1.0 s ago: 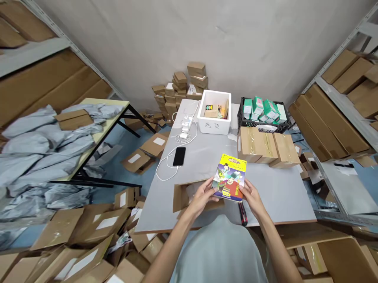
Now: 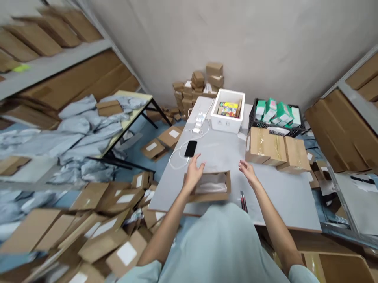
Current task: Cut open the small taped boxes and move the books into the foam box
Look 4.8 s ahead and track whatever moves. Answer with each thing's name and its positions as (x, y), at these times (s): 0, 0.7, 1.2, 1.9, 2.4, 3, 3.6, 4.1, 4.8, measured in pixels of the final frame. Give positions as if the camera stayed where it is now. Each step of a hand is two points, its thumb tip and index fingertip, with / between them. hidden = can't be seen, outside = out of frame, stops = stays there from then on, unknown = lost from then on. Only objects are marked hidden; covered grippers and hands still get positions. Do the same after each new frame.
open cardboard box with white padding: (209, 186) (185, 189) (38, 252) (95, 225) stops
small taped cardboard box: (296, 154) (296, 154) (296, 154) (296, 154) (296, 154) (299, 153) (299, 155) (297, 193) (237, 180)
left hand: (204, 161)/(201, 153) (168, 197)/(172, 203) outside (193, 185)/(196, 183) (255, 186)/(252, 184) (290, 181)/(286, 179) (291, 187)/(288, 185) (275, 188)/(273, 183) (217, 180)/(217, 175)
right hand: (237, 162)/(238, 160) (213, 185)/(213, 185) (91, 231)/(103, 223) (207, 189)/(208, 189) (269, 188)/(267, 185) (283, 162)/(301, 162) (284, 165)/(300, 166) (284, 210)/(301, 205) (249, 191)/(256, 179)

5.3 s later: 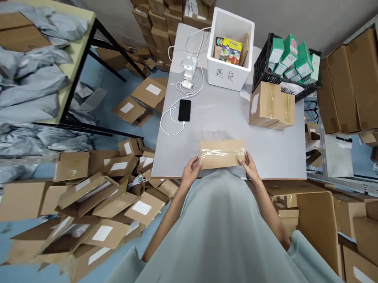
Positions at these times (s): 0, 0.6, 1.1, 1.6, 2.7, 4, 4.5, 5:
small taped cardboard box: (222, 154) (224, 153) (222, 143) (222, 143) (222, 149) (230, 157) (227, 158) (227, 158)
left hand: (202, 162)/(198, 157) (204, 155)/(201, 149) (205, 149)/(202, 143) (209, 161)/(203, 154) (203, 146)/(201, 144) (207, 161)/(205, 155) (207, 159)/(203, 156) (206, 167)/(206, 165)
right hand: (239, 159)/(245, 150) (243, 156)/(246, 153) (239, 147)/(240, 145) unknown

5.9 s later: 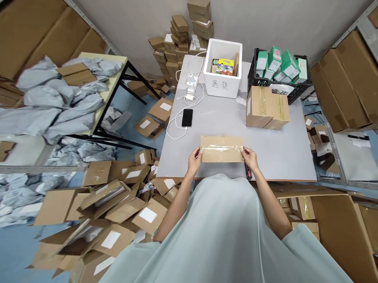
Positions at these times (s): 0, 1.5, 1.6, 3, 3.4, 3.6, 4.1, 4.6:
small taped cardboard box: (222, 149) (238, 148) (237, 149) (231, 151) (214, 150) stops
left hand: (203, 150)/(202, 146) (224, 154)/(225, 156) (223, 153)/(224, 154) (212, 156)/(212, 156) (195, 156)/(192, 154) (197, 156)/(195, 155) (201, 155)/(199, 151) (194, 154)/(195, 151)

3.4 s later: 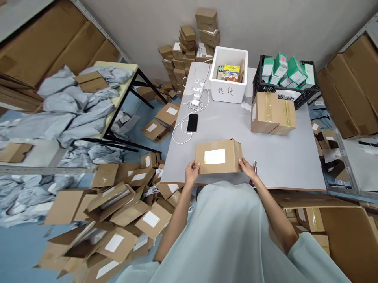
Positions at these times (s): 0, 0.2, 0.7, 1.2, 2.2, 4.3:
small taped cardboard box: (219, 156) (219, 157) (224, 157) (221, 157) (234, 155) (224, 157)
left hand: (200, 162)/(197, 160) (202, 162)/(199, 160) (206, 161)/(204, 157) (199, 160)/(200, 157) (225, 164)/(220, 155) (206, 152)/(207, 154)
right hand: (239, 158)/(238, 157) (240, 157)/(240, 155) (240, 168)/(238, 162) (238, 168)/(236, 163) (245, 161)/(239, 162) (244, 153)/(240, 157)

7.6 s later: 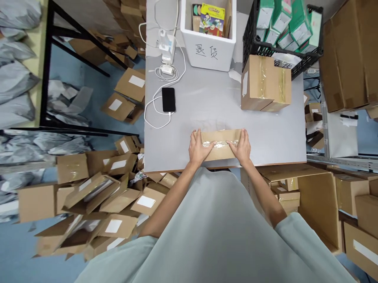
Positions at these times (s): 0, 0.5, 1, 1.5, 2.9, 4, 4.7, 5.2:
red and black utility knife: (242, 157) (242, 157) (242, 157) (242, 157) (242, 157) (253, 141) (215, 148) (209, 147)
taped cardboard box with side label: (258, 82) (258, 82) (258, 82) (258, 82) (271, 84) (274, 81) stops
cardboard box with yellowish tape: (282, 87) (282, 87) (282, 87) (282, 87) (298, 87) (298, 84) stops
left hand: (215, 142)/(200, 128) (214, 142)/(200, 129) (214, 142)/(200, 128) (233, 123)/(223, 112) (266, 96)/(256, 94) (205, 149)/(198, 136) (207, 153)/(203, 138) (207, 152)/(204, 138)
right hand: (229, 139)/(242, 128) (227, 141)/(243, 130) (228, 142)/(241, 132) (258, 131)/(267, 125) (290, 101)/(296, 104) (251, 143)/(253, 142) (224, 152)/(218, 146) (219, 149)/(209, 146)

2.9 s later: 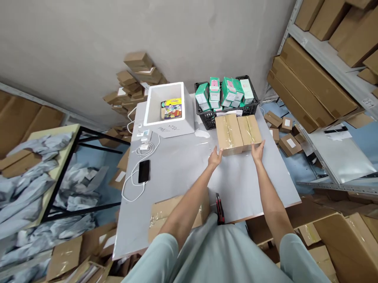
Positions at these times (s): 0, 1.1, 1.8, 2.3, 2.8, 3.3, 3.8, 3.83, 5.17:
small taped cardboard box: (176, 216) (178, 218) (180, 218) (180, 218) (181, 216) (180, 216) (181, 214) (182, 215) (197, 201)
red and black utility knife: (220, 209) (222, 197) (168, 226) (158, 229) (154, 231) (203, 211) (229, 190) (228, 190) (207, 195)
left hand: (223, 148)/(218, 146) (159, 230)/(159, 210) (164, 232)/(166, 211) (164, 231)/(166, 210) (164, 230)/(166, 209) (163, 228)/(165, 208) (174, 217)/(161, 201) (177, 216)/(165, 200) (182, 207)/(185, 194)
right hand: (252, 142)/(263, 141) (221, 201)/(225, 197) (178, 230)/(175, 221) (168, 230)/(163, 225) (160, 231)/(161, 228) (211, 212)/(205, 210) (226, 196)/(230, 195) (225, 196)/(229, 196) (207, 199)/(210, 190)

